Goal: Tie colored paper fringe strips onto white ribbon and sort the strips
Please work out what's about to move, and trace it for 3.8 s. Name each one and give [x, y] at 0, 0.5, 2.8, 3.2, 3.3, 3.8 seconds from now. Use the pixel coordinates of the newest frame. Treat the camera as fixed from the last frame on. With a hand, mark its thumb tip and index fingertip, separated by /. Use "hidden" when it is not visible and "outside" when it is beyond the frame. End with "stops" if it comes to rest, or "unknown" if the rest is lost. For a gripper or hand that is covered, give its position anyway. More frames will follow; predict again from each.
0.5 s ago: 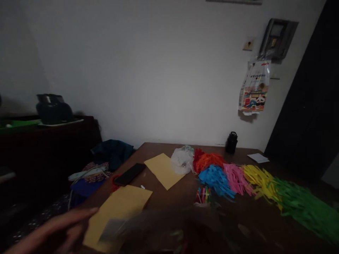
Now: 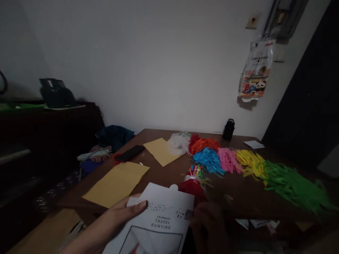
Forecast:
white printed packaging cards: [154, 227] [182, 216] hidden outside outside [151, 237]
left hand: [152, 201]/[160, 199] [177, 198]/[183, 196] unknown
right hand: [192, 217]/[191, 209] [198, 203]/[196, 207] unknown

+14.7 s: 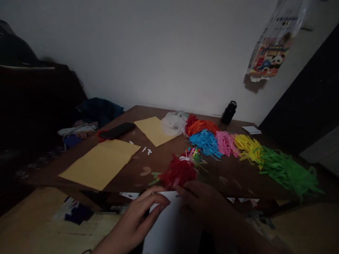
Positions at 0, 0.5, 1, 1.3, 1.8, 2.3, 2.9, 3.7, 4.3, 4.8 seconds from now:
left hand: [161, 205]/[168, 208] [164, 202]/[169, 206] [163, 201]/[169, 203] stops
right hand: [184, 204]/[174, 192] [188, 203]/[176, 192] [187, 202]/[175, 190] [187, 202]/[176, 190] [184, 200]/[180, 196] [186, 201]/[175, 191] [185, 197]/[180, 195] stops

